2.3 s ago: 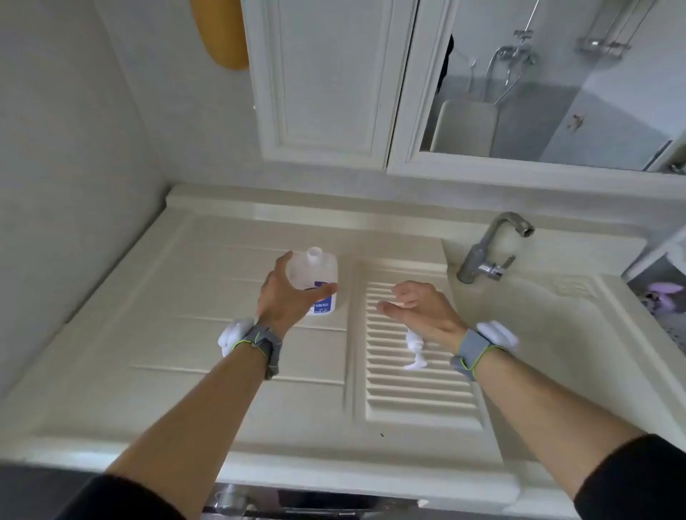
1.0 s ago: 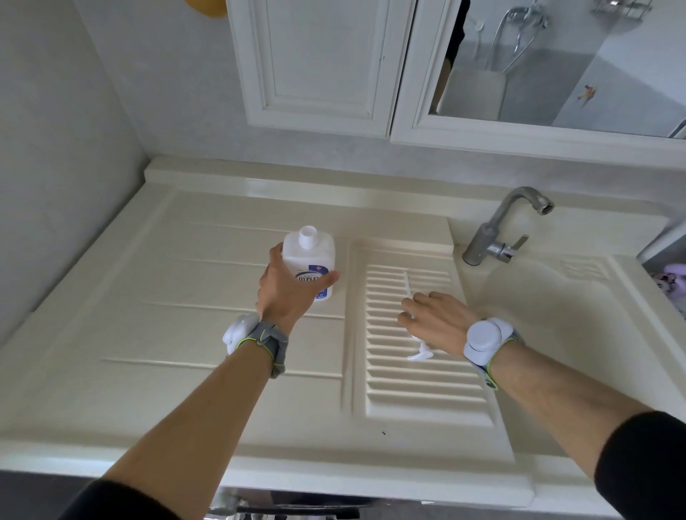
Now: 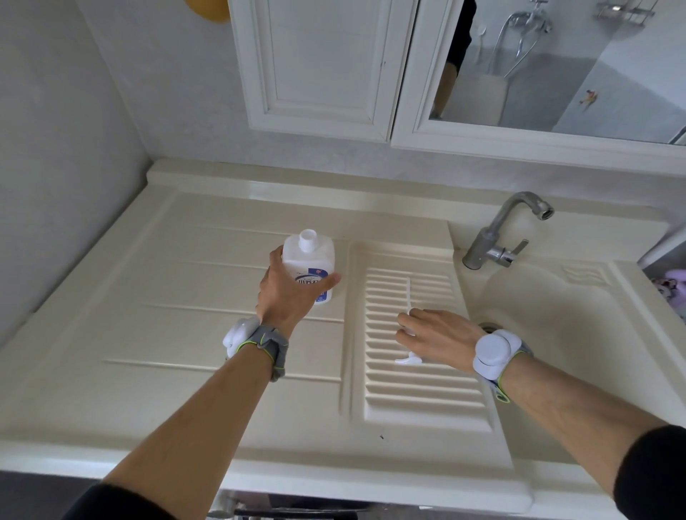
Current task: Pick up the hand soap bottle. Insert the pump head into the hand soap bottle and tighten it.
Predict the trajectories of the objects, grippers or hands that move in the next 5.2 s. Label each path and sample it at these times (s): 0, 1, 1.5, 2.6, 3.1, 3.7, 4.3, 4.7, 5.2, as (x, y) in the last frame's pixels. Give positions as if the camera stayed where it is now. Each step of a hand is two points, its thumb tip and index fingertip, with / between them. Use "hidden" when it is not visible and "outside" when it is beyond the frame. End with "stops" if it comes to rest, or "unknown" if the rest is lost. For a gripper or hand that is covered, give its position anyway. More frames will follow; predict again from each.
white pump head with tube: (413, 352) (379, 271) (379, 241) (350, 177) (330, 130) (313, 182) (302, 218) (305, 224) (302, 226)
left hand: (342, 273)/(291, 247) (337, 266)/(296, 249) (337, 259)/(281, 232) (316, 262)/(287, 230) stops
right hand: (420, 330)/(410, 332) (393, 274)/(387, 263) (381, 249)/(381, 239) (344, 194)/(351, 179) (324, 149)/(339, 148) (309, 197)/(321, 198) (299, 229)/(311, 224) (299, 235)/(313, 230) (286, 246)/(321, 238)

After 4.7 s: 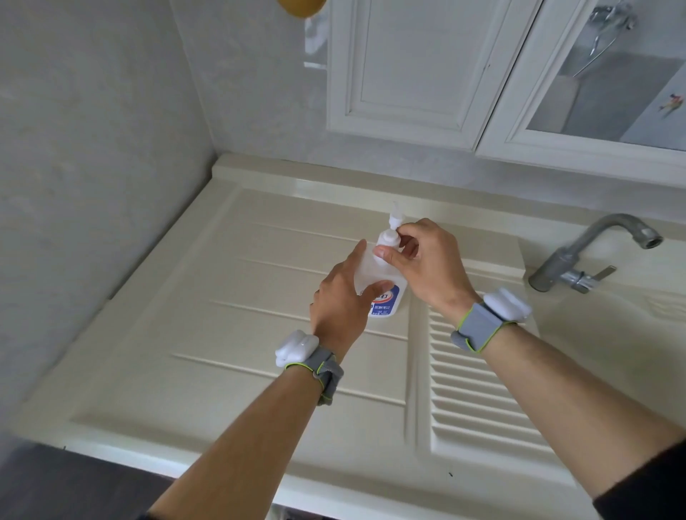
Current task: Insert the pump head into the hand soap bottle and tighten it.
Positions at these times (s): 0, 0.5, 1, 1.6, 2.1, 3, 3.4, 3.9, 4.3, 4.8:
right hand: (377, 248)/(391, 242) (364, 258)/(398, 253) (369, 255)/(396, 248) (376, 259)/(392, 233) (376, 257)/(393, 236) (372, 256)/(390, 240) (378, 259)/(385, 239) (377, 255)/(385, 239) (388, 259)/(383, 242) (380, 256)/(384, 238)

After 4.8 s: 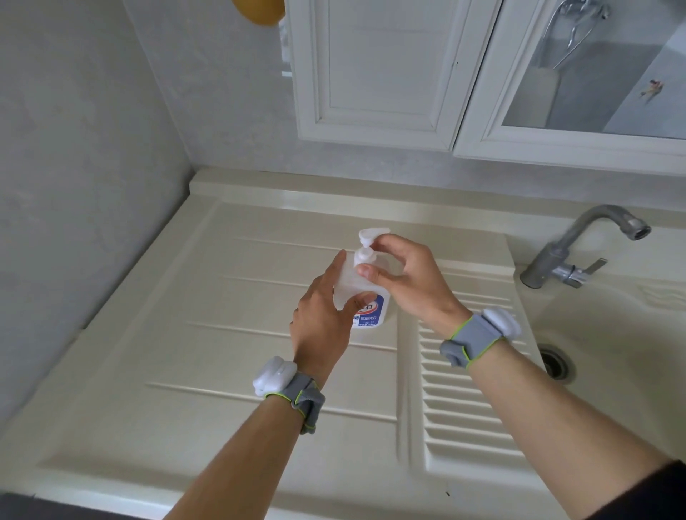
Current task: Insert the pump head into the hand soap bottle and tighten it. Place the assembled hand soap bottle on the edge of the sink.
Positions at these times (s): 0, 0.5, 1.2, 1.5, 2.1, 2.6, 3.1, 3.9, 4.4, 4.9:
translucent soap bottle with blue label: (362, 292) (362, 291) (362, 291) (363, 291) (361, 291) (360, 291) (363, 290) (403, 252) (423, 231) (427, 221)
white pump head with tube: (366, 254) (365, 254) (366, 255) (366, 255) (366, 255) (367, 255) (366, 256) (408, 218) (429, 198) (434, 190)
left hand: (372, 287)/(338, 250) (373, 287)/(340, 250) (371, 288)/(341, 249) (374, 289)/(345, 246) (368, 292)/(347, 254) (362, 290)/(346, 255) (379, 294)/(334, 252) (394, 256)/(386, 241) (414, 233)/(411, 223) (416, 221)/(408, 212)
right hand: (359, 267)/(363, 247) (362, 272)/(369, 248) (360, 270)/(357, 248) (362, 269)/(352, 252) (357, 266)/(354, 252) (354, 266)/(352, 251) (369, 289)/(395, 253) (405, 256)/(417, 229) (426, 235)/(435, 214) (431, 223)/(438, 205)

